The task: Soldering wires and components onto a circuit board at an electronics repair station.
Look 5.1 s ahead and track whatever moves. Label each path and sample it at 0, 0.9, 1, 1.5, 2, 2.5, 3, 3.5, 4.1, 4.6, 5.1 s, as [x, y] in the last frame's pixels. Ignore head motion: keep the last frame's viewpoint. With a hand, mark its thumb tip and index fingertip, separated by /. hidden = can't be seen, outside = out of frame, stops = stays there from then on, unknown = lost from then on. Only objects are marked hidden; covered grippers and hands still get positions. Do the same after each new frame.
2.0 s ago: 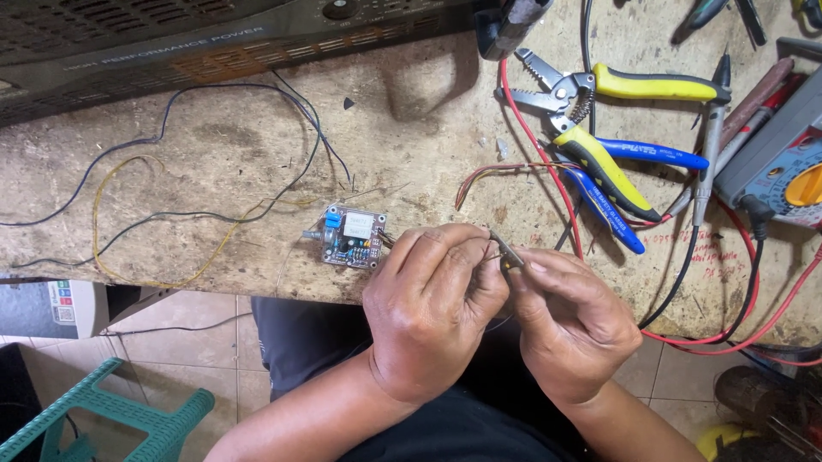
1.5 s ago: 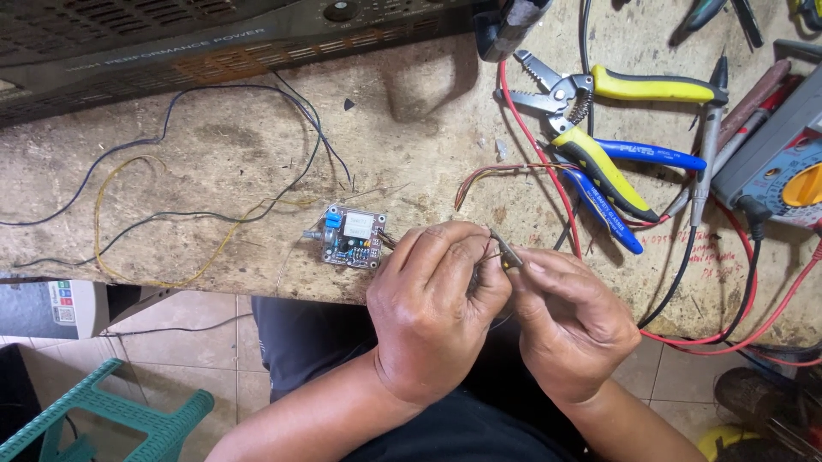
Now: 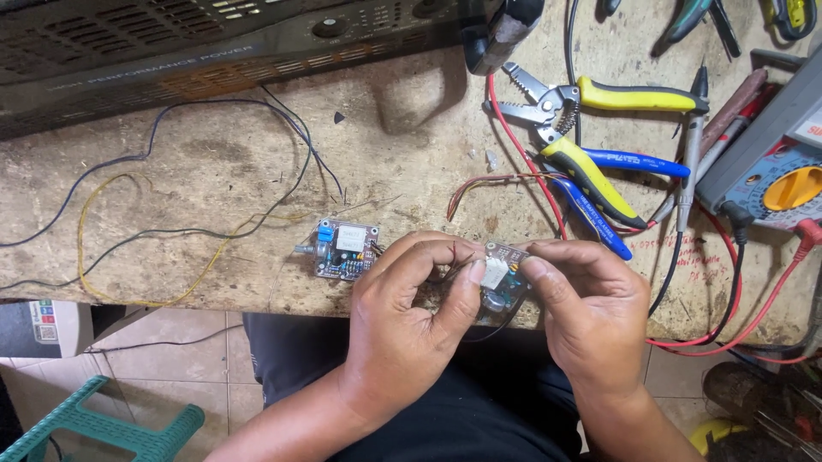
small circuit board with white relay and green underside: [501, 275] [502, 256] [500, 259] [494, 261] [496, 264] [493, 269] [483, 264] [487, 263] [486, 262] [488, 252] [490, 250]
blue-handled flush cutters: [591, 180] [591, 180] [591, 180] [589, 179] [614, 140] [743, 20] outside [532, 292] [544, 290] [601, 209] [601, 209]
yellow-handled wire stripper: [578, 124] [578, 124] [578, 124] [578, 124] [589, 104] [581, 96] stops
bundle of thin red, brown and yellow wires: [498, 177] [498, 177] [498, 177] [498, 177] [527, 179] [505, 177] [477, 176] stops
left hand: [474, 264]/[474, 261] [480, 265]/[485, 250] [478, 262]/[486, 244] [456, 247]/[461, 253] [453, 243]/[458, 251] [455, 253]/[462, 255] [456, 254]/[457, 242] [458, 255]/[467, 254] [462, 260]/[471, 253] [474, 274]/[479, 258] [464, 268]/[460, 262]
right hand: [528, 265]/[538, 250] [594, 240]/[591, 232] [580, 217]/[601, 197] [566, 206]/[608, 192] [613, 183]/[638, 184] [702, 81]/outside outside [525, 324]/[537, 305] [545, 308]/[541, 289] [536, 264]/[544, 236] [519, 259]/[527, 228]

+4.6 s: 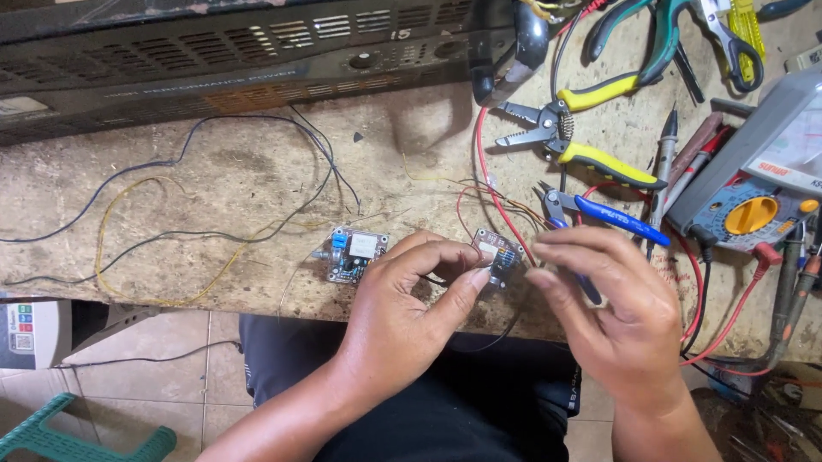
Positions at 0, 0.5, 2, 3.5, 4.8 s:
small circuit board with white relay and green underside: [495, 257] [495, 256] [495, 268] [517, 280] [490, 255]
left hand: [482, 276]/[486, 262] [473, 271]/[469, 265] [476, 264]/[463, 226] [479, 293]/[441, 268] [481, 272]/[443, 254]
right hand: [535, 269]/[542, 245] [519, 265]/[526, 239] [483, 293]/[512, 259] [515, 309]/[499, 313] [516, 280]/[499, 264]

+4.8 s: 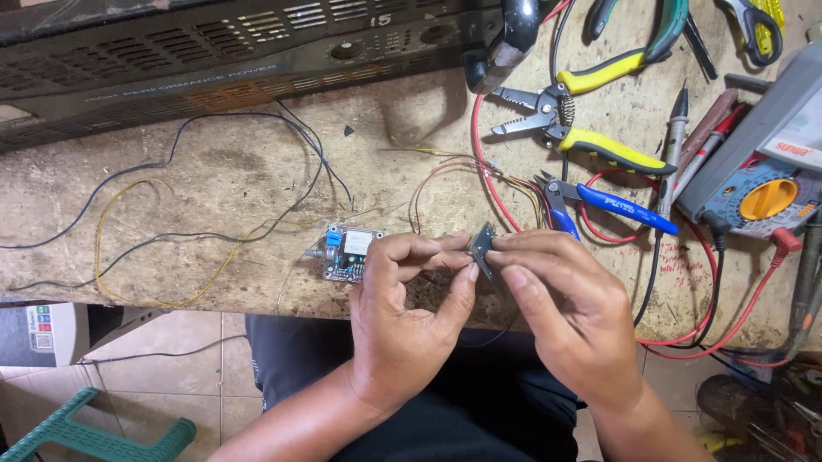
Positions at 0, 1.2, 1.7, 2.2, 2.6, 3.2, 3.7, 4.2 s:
small circuit board with white relay and green underside: [482, 250] [471, 258] [473, 261] [472, 261] [466, 259] [488, 251] [495, 255] [475, 249]
left hand: [473, 268]/[432, 251] [459, 287]/[430, 282] [459, 291]/[429, 289] [458, 292]/[430, 293] [452, 288]/[423, 282] [469, 302]/[436, 271] [479, 296]/[458, 269] [413, 310]/[369, 299]
right hand: [509, 276]/[492, 259] [479, 268]/[480, 270] [481, 272]/[481, 272] [479, 273]/[480, 273] [473, 276]/[474, 267] [484, 292]/[492, 254] [492, 290]/[502, 248] [515, 267]/[512, 252]

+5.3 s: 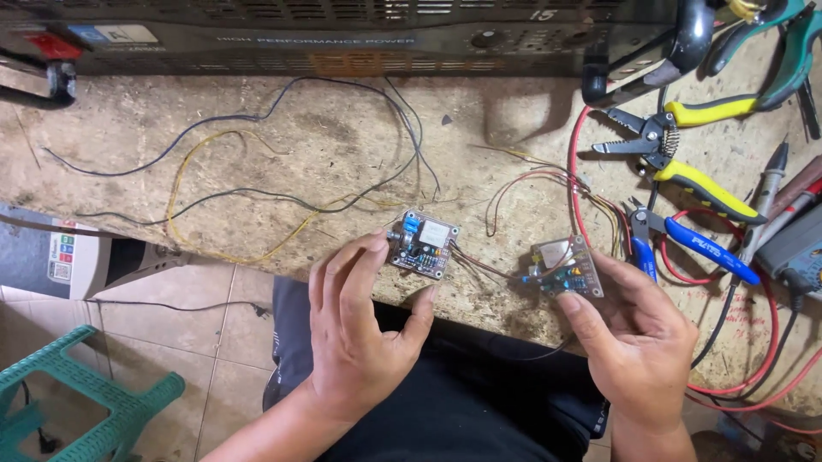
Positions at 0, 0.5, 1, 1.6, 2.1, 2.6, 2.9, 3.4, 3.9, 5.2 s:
left hand: [429, 283]/[378, 249] [546, 285]/[542, 265] [583, 260]/[590, 249] [585, 276]/[593, 264] [561, 266]/[567, 270] [548, 264]/[558, 275] [553, 265]/[560, 273] [557, 262]/[562, 264] [561, 265]/[564, 252] [566, 269]/[568, 255]
right hand: [565, 300]/[596, 256] [561, 298]/[584, 254] [559, 298]/[576, 256] [562, 297]/[580, 256] [561, 297]/[576, 261] [560, 302]/[575, 270] stops

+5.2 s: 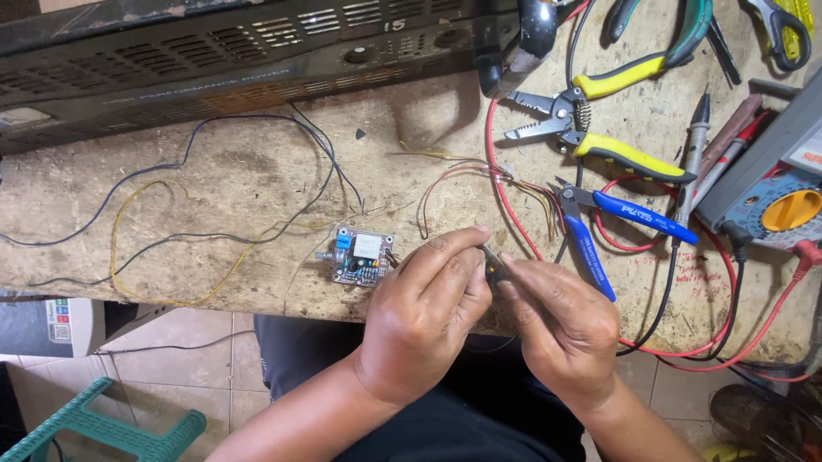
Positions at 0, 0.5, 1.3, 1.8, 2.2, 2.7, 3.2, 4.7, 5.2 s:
blue-handled flush cutters: [601, 221] [601, 221] [601, 221] [601, 221] [601, 221] [598, 226] [583, 335] [509, 318] [506, 315]
left hand: [481, 263]/[482, 248] [480, 267]/[482, 250] [470, 269]/[473, 261] [477, 269]/[478, 260] [474, 276]/[477, 261] [486, 275]/[486, 264] [476, 277]/[478, 259] [468, 269]/[471, 258] [467, 269]/[471, 255]
right hand: [506, 288]/[507, 264] [507, 286]/[509, 263] [500, 292]/[500, 270] [503, 286]/[506, 263] [508, 276]/[510, 255] [558, 285]/[609, 248] [595, 365]/[592, 364] [522, 340]/[511, 331] [524, 337]/[504, 313]

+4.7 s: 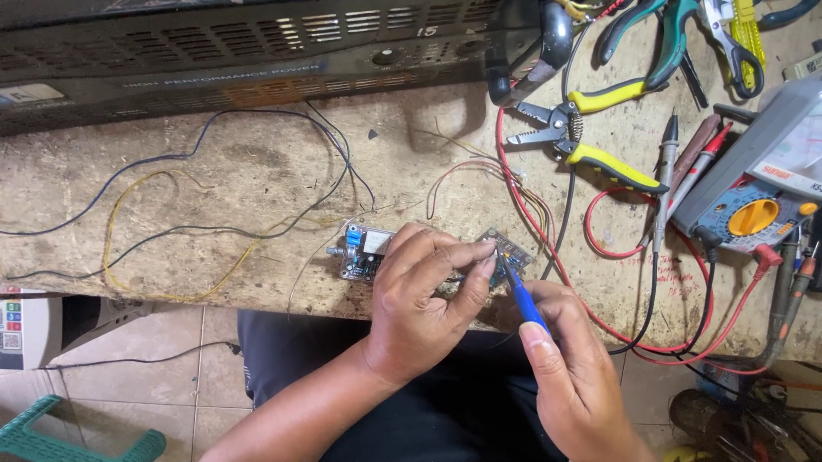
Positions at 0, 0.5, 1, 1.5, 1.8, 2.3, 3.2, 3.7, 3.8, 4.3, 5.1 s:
small circuit board with white relay and green underside: [503, 258] [504, 257] [505, 256] [506, 256] [505, 258] [505, 251] [509, 242] [510, 251] [506, 254] [492, 260] [501, 265]
blue-handled flush cutters: [527, 303] [524, 300] [523, 299] [524, 295] [539, 292] [604, 231] [647, 217] stops
left hand: [489, 257]/[492, 246] [488, 257]/[492, 244] [487, 256]/[490, 242] [489, 254]/[491, 240] [487, 253]/[493, 238] [502, 266]/[503, 250] [507, 265]/[504, 259] [506, 264]/[503, 253] [508, 271]/[505, 261] [509, 280]/[503, 271] [505, 277]/[495, 266]
right hand: [534, 327]/[520, 320] [536, 323]/[512, 304] [535, 323]/[509, 300] [533, 319]/[513, 304] [545, 314]/[535, 316] [595, 257]/[607, 238] [539, 265]/[535, 262] [493, 285]/[511, 230] [494, 284]/[513, 243] [490, 284]/[505, 258] [510, 279]/[507, 267]

